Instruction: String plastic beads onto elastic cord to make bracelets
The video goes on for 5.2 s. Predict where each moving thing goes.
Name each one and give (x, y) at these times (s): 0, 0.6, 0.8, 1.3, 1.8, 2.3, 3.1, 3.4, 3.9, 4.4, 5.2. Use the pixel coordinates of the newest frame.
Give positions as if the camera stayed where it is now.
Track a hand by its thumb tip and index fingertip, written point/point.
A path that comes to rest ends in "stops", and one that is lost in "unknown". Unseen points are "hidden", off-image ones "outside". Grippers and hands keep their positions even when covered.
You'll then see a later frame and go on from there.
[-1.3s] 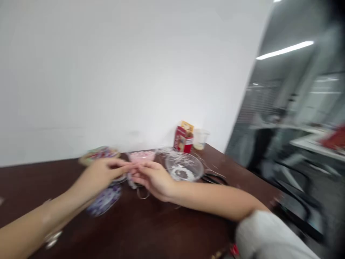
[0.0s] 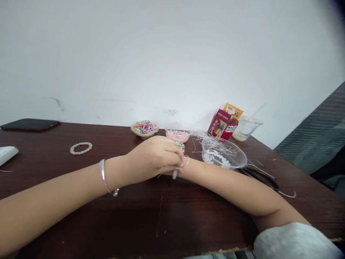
purple and white beaded bracelet on elastic cord: hidden (177, 173) (177, 172) (173, 160) (164, 160) (157, 184) (170, 181) (173, 187) (172, 187) (163, 177) (162, 172)

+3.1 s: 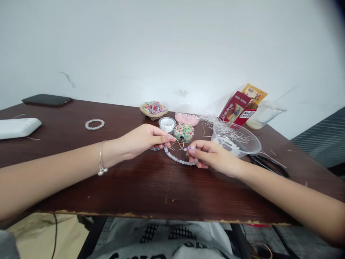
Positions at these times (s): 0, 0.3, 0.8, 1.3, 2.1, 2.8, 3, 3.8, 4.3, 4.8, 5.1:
purple and white beaded bracelet on elastic cord: (179, 160) (182, 166) (180, 165) (174, 154) (172, 150) (172, 151) (167, 153) (170, 154) (177, 148) (183, 142) (189, 156)
left hand: (175, 140)/(175, 144) (173, 145)/(173, 150) (165, 145)/(166, 152) (155, 108)/(159, 117) (177, 45)/(175, 44) (185, 63)/(192, 63) (173, 99)/(178, 106) (152, 117)/(150, 119) unknown
right hand: (188, 151)/(191, 157) (193, 162)/(196, 163) (184, 151)/(185, 151) (194, 136)/(197, 138) (191, 155)/(192, 157) (191, 148)/(184, 148) (185, 150)/(184, 147) (188, 150)/(189, 151) (190, 146)/(187, 145) (195, 134)/(193, 131) (190, 138)/(189, 137)

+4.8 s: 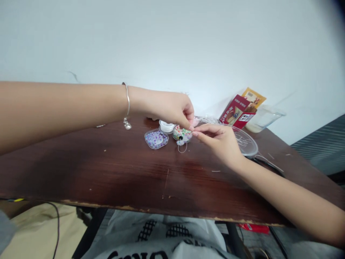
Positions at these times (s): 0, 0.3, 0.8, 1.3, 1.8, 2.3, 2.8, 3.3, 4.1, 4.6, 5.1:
purple and white beaded bracelet on elastic cord: (181, 142) (186, 155) (188, 153) (187, 155) (187, 155) (186, 155) (189, 154) (187, 158) (170, 168) (149, 172) (144, 169)
left hand: (189, 131)/(188, 132) (189, 132)/(188, 133) (191, 134)/(189, 134) (191, 135)/(190, 135) (197, 138)/(196, 138) (197, 128)/(193, 128) (182, 147)/(181, 150) (195, 145)/(195, 152) (188, 155)/(182, 167) (177, 156)/(164, 167) (178, 153)/(170, 162)
right hand: (193, 135)/(191, 132) (188, 138)/(187, 137) (192, 142)/(189, 140) (193, 145)/(190, 143) (192, 144)/(189, 142) (191, 142)/(189, 144) (192, 143)/(193, 146) (192, 144)/(192, 147) (258, 151)/(248, 142) unknown

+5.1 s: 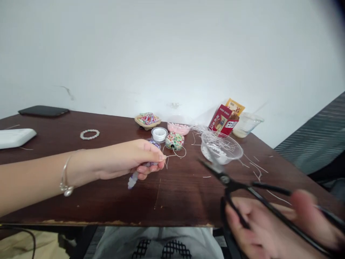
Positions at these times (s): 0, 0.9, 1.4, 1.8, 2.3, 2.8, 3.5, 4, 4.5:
purple and white beaded bracelet on elastic cord: (134, 178) (147, 184) (143, 184) (147, 185) (139, 176) (144, 178) (147, 178) (177, 158) (180, 151)
black scissors: hidden (219, 199) (219, 188) (217, 192) stops
left hand: (167, 162)/(159, 171) (182, 169)/(174, 179) (174, 172)/(167, 179) (175, 168)/(169, 175) (159, 154)/(155, 162) (164, 157)/(160, 165) (171, 163)/(166, 173) (167, 148)/(173, 160) (185, 155)/(186, 158)

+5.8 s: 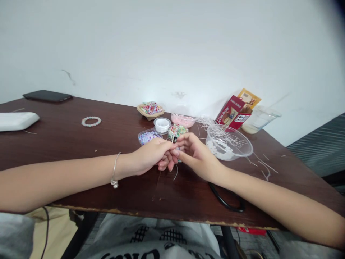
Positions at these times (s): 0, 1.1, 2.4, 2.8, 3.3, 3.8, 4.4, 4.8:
purple and white beaded bracelet on elastic cord: (178, 153) (189, 150) (195, 160) (196, 161) (196, 162) (195, 162) (193, 157) (183, 152)
left hand: (178, 147)/(176, 161) (178, 141)/(176, 156) (177, 148)/(180, 153) (177, 148)/(178, 152) (176, 148)/(179, 152) (178, 148)/(179, 152) (178, 146)/(181, 146) (180, 148)/(182, 148)
right hand: (176, 151)/(178, 141) (180, 149)/(176, 151) (181, 147)/(181, 151) (181, 147)/(181, 151) (181, 147)/(180, 151) (181, 147)/(181, 150) (182, 145)/(180, 146) (186, 152)/(181, 150)

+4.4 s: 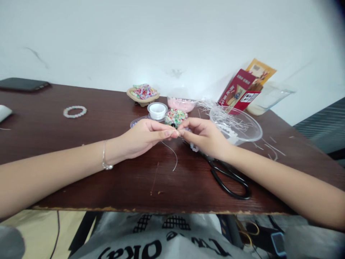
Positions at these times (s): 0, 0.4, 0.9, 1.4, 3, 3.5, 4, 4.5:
purple and white beaded bracelet on elastic cord: (193, 145) (181, 140) (177, 135) (179, 137) (177, 144) (178, 146) (179, 149) (180, 150)
left hand: (176, 134)/(179, 134) (178, 136)/(180, 137) (179, 139)/(181, 141) (175, 134)/(177, 135) (179, 136)/(169, 136) (181, 137)/(183, 140) (181, 142)/(182, 145) (183, 143)/(183, 145)
right hand: (180, 132)/(178, 134) (185, 140)/(179, 138) (182, 136)/(181, 140) (185, 127)/(186, 131) (179, 128)/(180, 133) unknown

